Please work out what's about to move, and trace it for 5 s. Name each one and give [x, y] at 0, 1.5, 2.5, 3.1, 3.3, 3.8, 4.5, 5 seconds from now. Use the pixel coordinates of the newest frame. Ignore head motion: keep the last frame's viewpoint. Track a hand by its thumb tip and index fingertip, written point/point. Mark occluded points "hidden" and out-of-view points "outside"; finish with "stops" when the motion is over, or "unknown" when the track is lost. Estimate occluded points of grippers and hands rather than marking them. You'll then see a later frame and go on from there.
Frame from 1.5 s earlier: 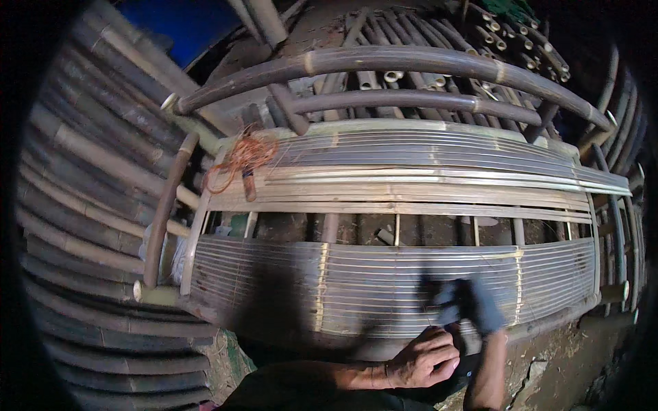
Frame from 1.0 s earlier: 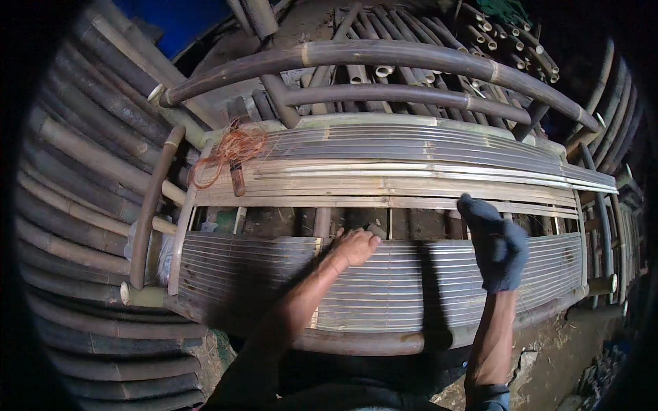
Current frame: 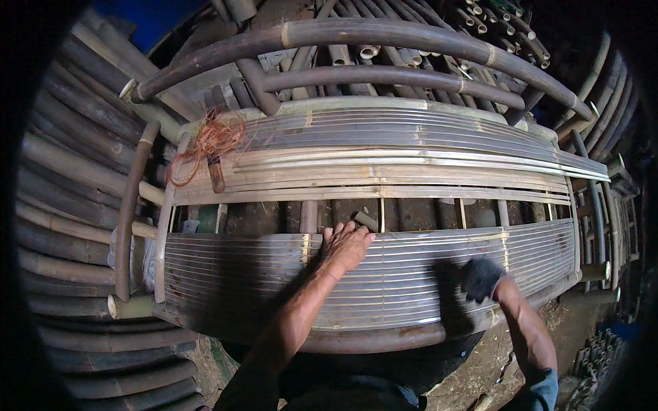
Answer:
thin orange binding string: hidden [450, 276] [524, 253] [444, 226] [459, 218] [523, 281] [506, 220] [483, 236]
left hand: [371, 236]/[365, 235] [414, 234]/[420, 214] [481, 228]/[477, 228] [440, 228]/[437, 227] [448, 216]/[444, 220] [491, 263]/[492, 240] [456, 229]/[453, 215] [447, 229]/[435, 236]
right hand: [456, 284]/[461, 287] [452, 289]/[449, 279] [566, 283]/[565, 284] [452, 224]/[451, 222] [472, 221]/[475, 206] [576, 327]/[581, 316] [567, 229]/[556, 224] [509, 261]/[505, 255]

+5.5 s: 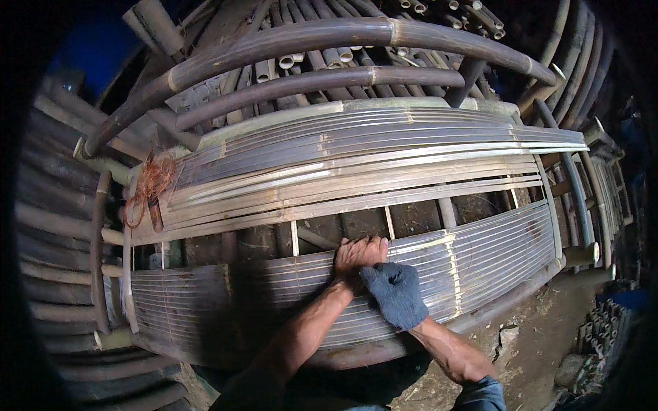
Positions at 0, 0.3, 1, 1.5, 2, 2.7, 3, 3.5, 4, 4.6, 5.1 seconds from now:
thin orange binding string: [378, 259] [409, 262] hidden hidden hidden hidden hidden hidden hidden hidden hidden
thin orange binding string: hidden hidden hidden hidden hidden [555, 256] [569, 195] [494, 211] [525, 210] [535, 270] [551, 194]
left hand: [384, 241]/[375, 249] [384, 243]/[374, 248] [306, 263]/[290, 235] [297, 265]/[285, 238] [472, 240]/[463, 213] [511, 234]/[496, 205] [490, 204]/[479, 207] [496, 214]/[490, 213] [515, 201]/[510, 204] [551, 332]/[562, 315] [499, 216]/[492, 215]
right hand: [368, 277]/[373, 288] [429, 280]/[431, 295] [456, 409]/[462, 404] [522, 334]/[539, 326] [534, 244]/[533, 243] [561, 258]/[554, 257] [605, 194]/[604, 192] [498, 212]/[492, 209] [549, 218]/[543, 217] [543, 246]/[528, 255] [581, 180]/[570, 179]

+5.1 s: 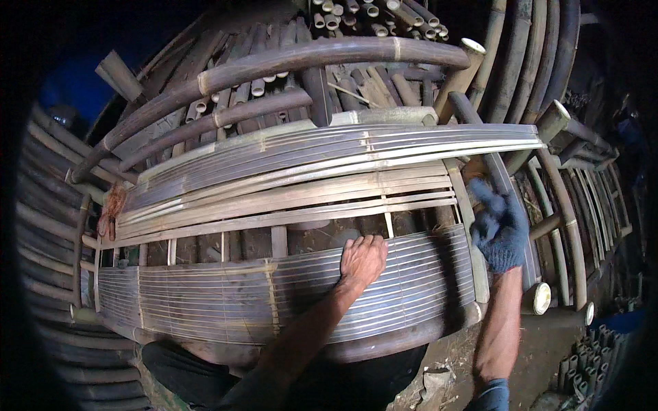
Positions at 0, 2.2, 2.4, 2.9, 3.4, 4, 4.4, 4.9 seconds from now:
thin orange binding string: [432, 218] [308, 255] [360, 248] [406, 232] [420, 236] [416, 239] [421, 233] [413, 246]
left hand: [384, 245]/[377, 244] [304, 257]/[308, 254] [352, 249]/[356, 247] [402, 237]/[401, 234] [408, 243]/[406, 242] [406, 241]/[406, 239] [402, 240]/[402, 233] [408, 244]/[409, 244]
right hand: [499, 191]/[476, 192] [480, 329]/[494, 321] [415, 227]/[435, 222] [409, 233]/[417, 236] [447, 224]/[453, 209] [428, 243]/[426, 241] [445, 231]/[442, 230] [421, 247]/[421, 245]

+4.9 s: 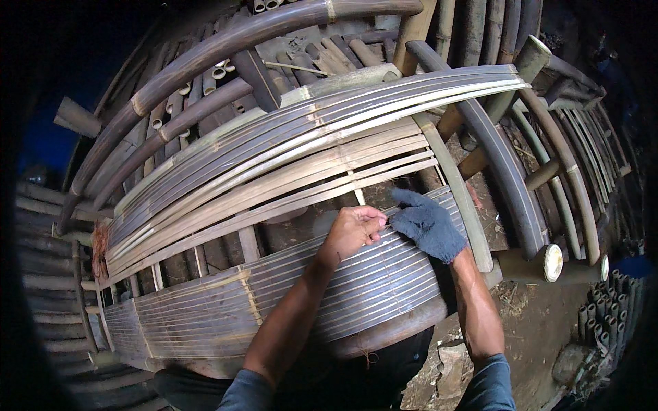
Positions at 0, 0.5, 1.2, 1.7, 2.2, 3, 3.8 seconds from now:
left hand: [383, 220]/[385, 220] [357, 235]/[358, 202] [387, 223]/[386, 223] [389, 222]/[388, 224] [380, 215]/[381, 215] [378, 221]/[378, 217] [374, 221]/[374, 221]
right hand: [397, 223]/[397, 220] [393, 219]/[394, 219] [400, 213]/[397, 208] [412, 228]/[413, 187] [395, 216]/[397, 217] [379, 224]/[388, 229] [377, 223]/[380, 218]

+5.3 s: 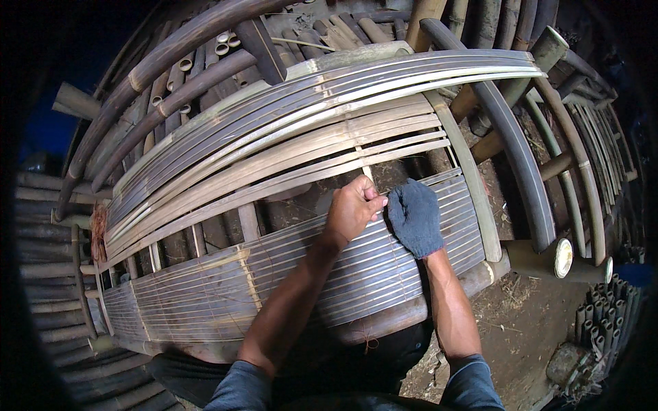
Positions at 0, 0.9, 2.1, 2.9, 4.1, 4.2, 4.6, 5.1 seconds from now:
thin orange binding string: [387, 196] [388, 195] [389, 196] [386, 196] [485, 271] [461, 174] [386, 191] [422, 232]
left hand: [384, 200]/[370, 200] [382, 200]/[380, 195] [385, 199]/[378, 197] [384, 196]/[381, 197] [458, 281]/[472, 236] [392, 166]/[371, 133] [372, 191]/[371, 191] [439, 262]/[446, 263]
right hand: [391, 198]/[399, 203] [391, 199]/[398, 203] [395, 199]/[400, 198] [390, 201]/[397, 200] [524, 312]/[531, 284] [580, 200]/[580, 180] [397, 185]/[402, 184] [426, 174]/[426, 195]

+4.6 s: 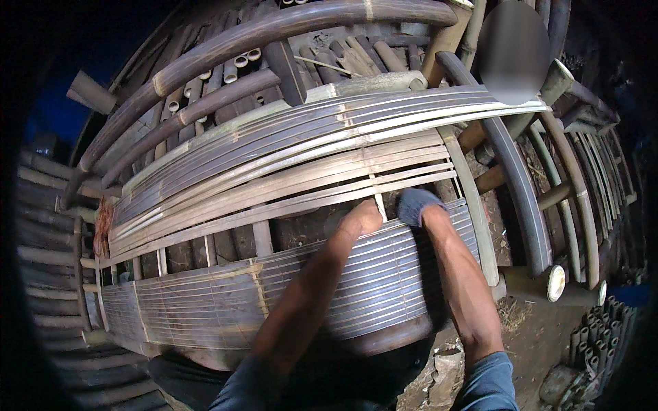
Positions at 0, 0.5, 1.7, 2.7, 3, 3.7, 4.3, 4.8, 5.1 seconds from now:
long pale bamboo slat: [262, 215] [262, 215] [262, 215] [229, 223] [200, 224] [234, 246] [242, 252] [244, 251] [252, 252]
thin orange binding string: [391, 216] [425, 256] [403, 249] hidden hidden hidden hidden hidden hidden
left hand: [378, 215]/[377, 215] [440, 283]/[445, 284] [382, 224]/[379, 219] [241, 228]/[238, 219] [238, 223]/[232, 214] [240, 246]/[238, 244] [237, 254]/[235, 254] [245, 252]/[244, 253] [246, 253]/[245, 253]
right hand: [402, 210]/[407, 210] [430, 203]/[429, 221] [422, 265]/[423, 268] [465, 316]/[484, 296] [417, 192]/[425, 172] [415, 186]/[421, 180] [434, 188]/[434, 188] [424, 192]/[427, 193] [424, 194]/[431, 200]

